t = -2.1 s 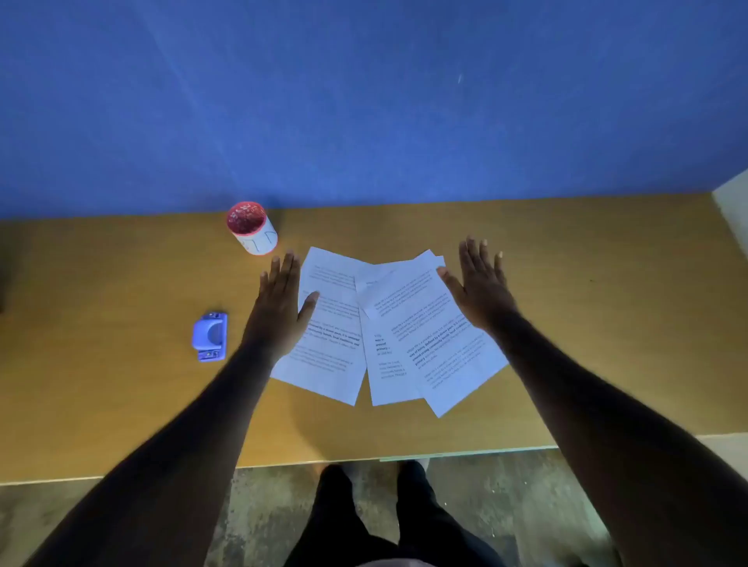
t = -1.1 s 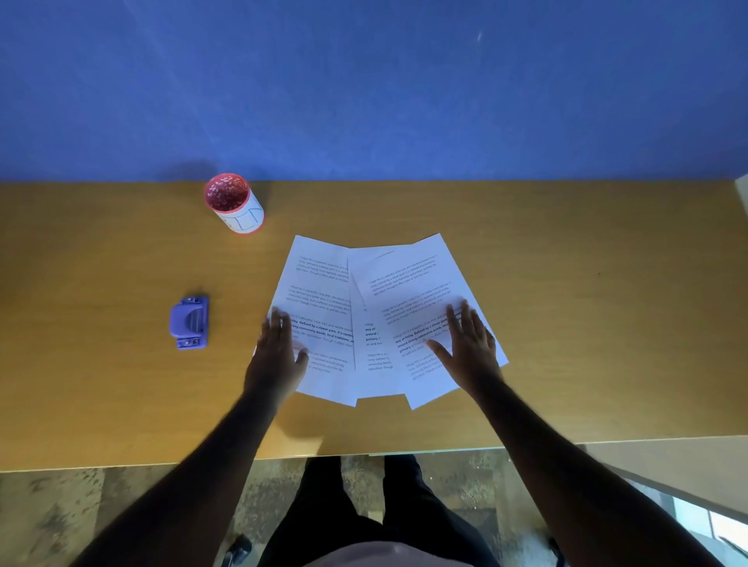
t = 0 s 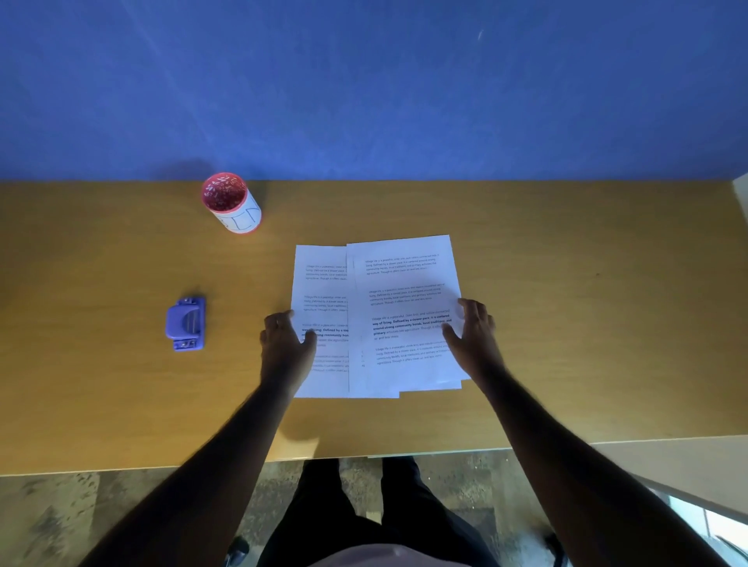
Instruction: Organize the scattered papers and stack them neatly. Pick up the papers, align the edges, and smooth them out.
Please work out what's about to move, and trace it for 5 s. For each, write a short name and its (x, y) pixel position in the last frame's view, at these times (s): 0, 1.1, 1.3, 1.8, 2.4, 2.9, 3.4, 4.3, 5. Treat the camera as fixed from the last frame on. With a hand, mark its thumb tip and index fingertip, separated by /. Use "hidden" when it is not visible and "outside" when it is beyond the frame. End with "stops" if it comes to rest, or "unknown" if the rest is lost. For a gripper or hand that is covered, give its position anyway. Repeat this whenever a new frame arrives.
stack of white printed papers: (379, 316) (381, 316) (379, 317) (381, 317) (396, 317) (386, 320) (378, 333) (390, 178) (389, 240)
left hand: (310, 332)/(292, 314) (328, 321)/(313, 305) (333, 320)/(319, 304) (337, 319)/(320, 307) (365, 303)/(360, 306) (354, 314)/(355, 315) (337, 325)/(345, 318) (324, 216)/(325, 191) (332, 251)/(333, 230)
right hand: (446, 330)/(459, 306) (434, 330)/(439, 305) (428, 334)/(433, 313) (428, 331)/(433, 313) (428, 334)/(431, 314) (429, 339)/(431, 315) (417, 326)/(420, 333) (442, 234)/(447, 204) (434, 256)/(437, 240)

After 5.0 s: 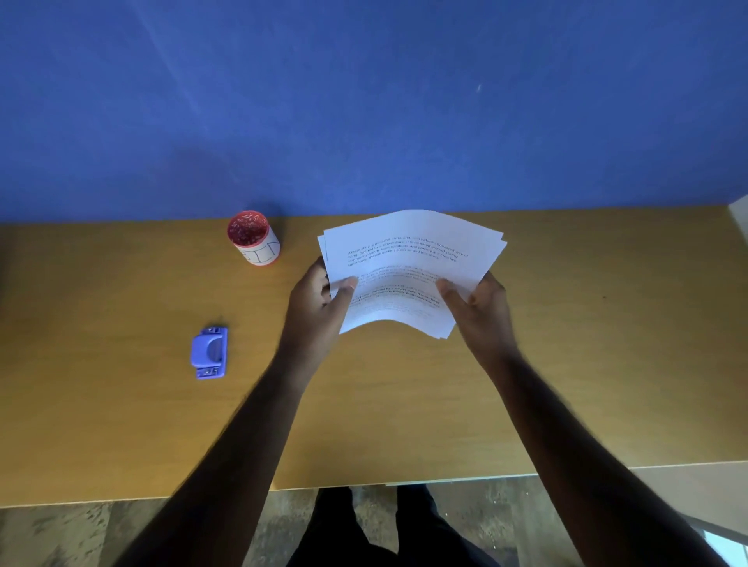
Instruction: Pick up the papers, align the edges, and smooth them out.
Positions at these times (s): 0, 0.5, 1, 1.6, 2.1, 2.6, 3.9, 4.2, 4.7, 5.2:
stack of white printed papers: (403, 269) (399, 288) (396, 296) (392, 245) (392, 251) (403, 300) (399, 296) (400, 296) (392, 302) (401, 294)
left hand: (350, 281)/(351, 261) (352, 296)/(353, 281) (354, 301)/(354, 287) (356, 263)/(352, 237) (350, 278)/(333, 247) (339, 305)/(339, 301) (335, 319)/(340, 318) (338, 317)/(348, 310) (326, 316)/(313, 279) (354, 311)/(356, 286)
right hand: (444, 283)/(447, 268) (438, 297)/(441, 281) (431, 302)/(434, 288) (470, 287)/(480, 270) (457, 299)/(459, 274) (470, 306)/(472, 296) (449, 319)/(450, 310) (450, 320)/(450, 314) (450, 310)/(451, 303) (451, 300)/(441, 291)

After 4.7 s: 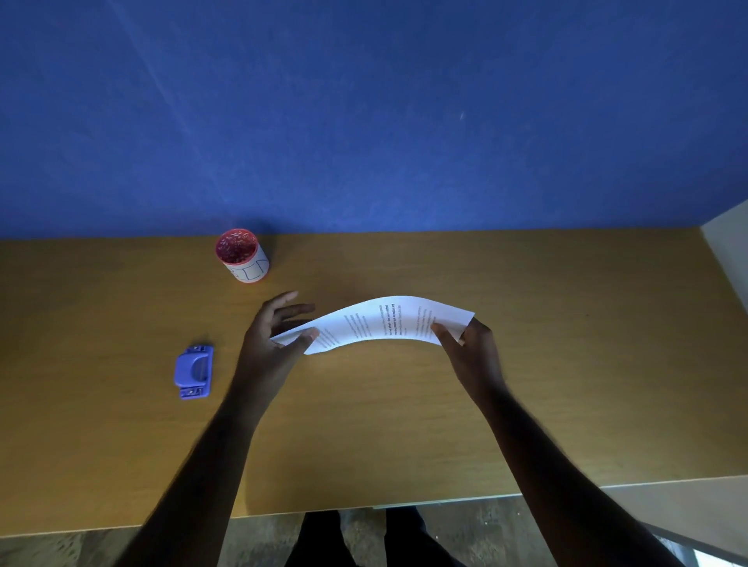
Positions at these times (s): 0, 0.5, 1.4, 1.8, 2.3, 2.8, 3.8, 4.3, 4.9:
stack of white printed papers: (380, 319) (388, 311) (396, 320) (398, 293) (386, 317) (386, 323) (384, 293) (372, 267) (372, 286)
left hand: (313, 334)/(301, 296) (341, 328)/(343, 304) (354, 318)/(362, 310) (347, 310)/(353, 297) (346, 324)/(357, 319) (344, 330)/(356, 327) (337, 306)/(343, 285) (331, 296)/(336, 274) (298, 294)/(295, 275)
right hand: (437, 327)/(438, 320) (438, 318)/(428, 309) (439, 312)/(446, 289) (430, 306)/(431, 287) (418, 323)/(414, 309) (419, 329)/(418, 318) (432, 340)/(436, 327) (438, 344)/(433, 321) (438, 339)/(440, 328)

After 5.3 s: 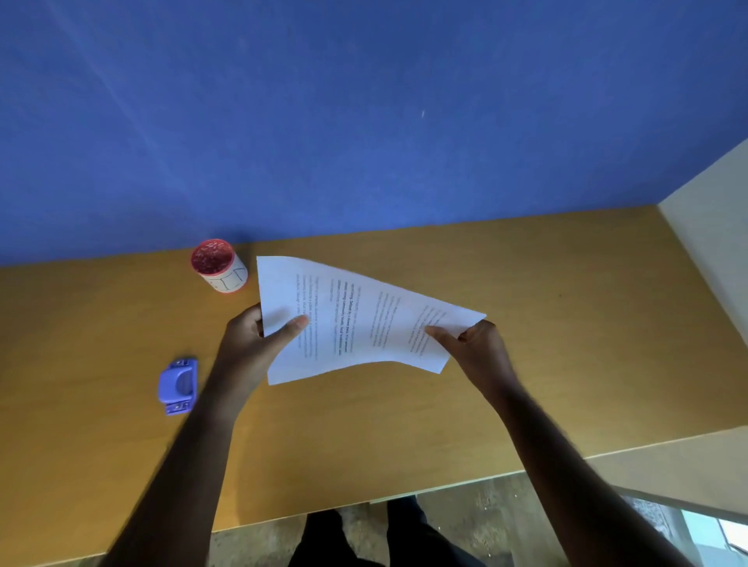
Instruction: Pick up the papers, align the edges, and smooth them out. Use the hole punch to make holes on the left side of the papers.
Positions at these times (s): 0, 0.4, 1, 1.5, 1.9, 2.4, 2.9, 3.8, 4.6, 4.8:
stack of white printed papers: (356, 318) (354, 300) (362, 320) (361, 320) (363, 321) (361, 324) (349, 304) (352, 322) (330, 367) (327, 371)
left hand: (303, 317)/(300, 308) (297, 320)/(295, 305) (306, 340)/(311, 335) (298, 348)/(306, 338) (302, 352)/(311, 344) (300, 333)/(305, 323) (289, 328)/(292, 313) (284, 374)/(272, 358) (161, 387)/(162, 365) (159, 385)/(164, 366)
right hand: (432, 333)/(436, 339) (426, 321)/(425, 311) (419, 331)/(419, 323) (419, 330)/(420, 323) (420, 333)/(425, 321) (433, 303)/(439, 289) (435, 300)/(455, 289) (396, 316)/(394, 310) (361, 348)/(360, 344) (359, 351)/(357, 347)

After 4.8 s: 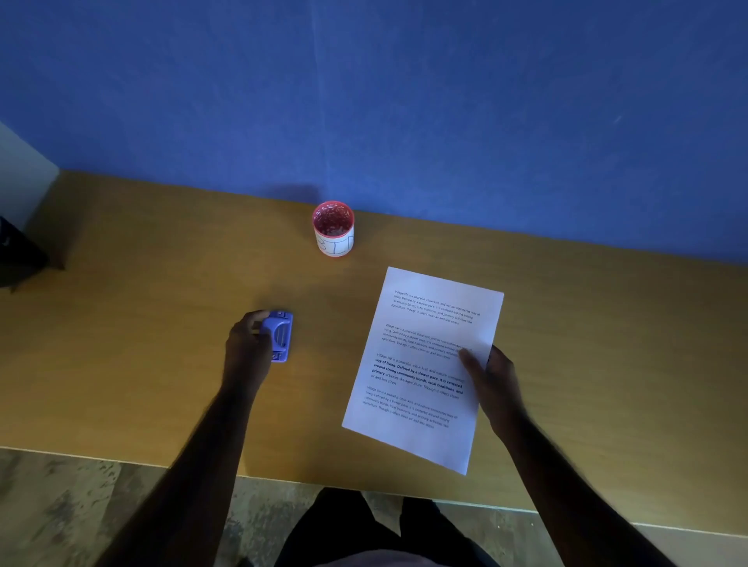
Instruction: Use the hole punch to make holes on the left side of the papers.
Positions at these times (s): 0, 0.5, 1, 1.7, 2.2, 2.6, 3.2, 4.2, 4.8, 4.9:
stack of white printed papers: (425, 364) (432, 365) (455, 371) (475, 375) (460, 377) (449, 371) (439, 361) (432, 359) stops
purple hole punch: (276, 336) (291, 336) (340, 336) (380, 346) stops
left hand: (263, 332)/(268, 314) (280, 333)/(283, 316) (329, 331)/(332, 314) (374, 341)/(373, 325) (378, 341)/(376, 327) (368, 324)/(367, 320) (372, 317)/(370, 320) stops
right hand: (465, 353)/(462, 348) (469, 355)/(468, 350) (494, 360)/(492, 355) (515, 366)/(511, 362) (498, 364)/(494, 360) (483, 357)/(481, 353) (474, 347)/(472, 343) (467, 345)/(464, 341) stops

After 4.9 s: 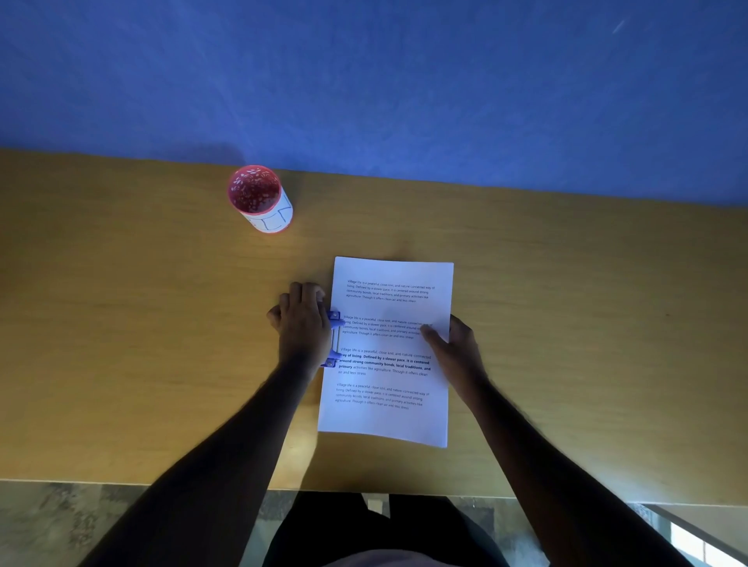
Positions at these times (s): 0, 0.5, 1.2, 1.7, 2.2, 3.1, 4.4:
stack of white printed papers: (389, 347) (389, 348) (389, 346) (389, 346) (388, 346) (388, 348) (425, 358)
purple hole punch: (327, 338) (327, 339) (327, 338) (327, 338) (328, 338) (329, 339) (307, 335)
left hand: (312, 302)/(318, 302) (310, 304)/(318, 302) (311, 307)/(317, 300) (311, 306)/(316, 299) (316, 306)/(316, 297) (319, 310)/(315, 299) (295, 321)/(295, 310)
right hand: (426, 328)/(423, 323) (425, 328)/(423, 323) (426, 327)/(423, 321) (425, 328)/(423, 321) (426, 327)/(423, 320) (427, 329)/(425, 322) (461, 343)/(461, 333)

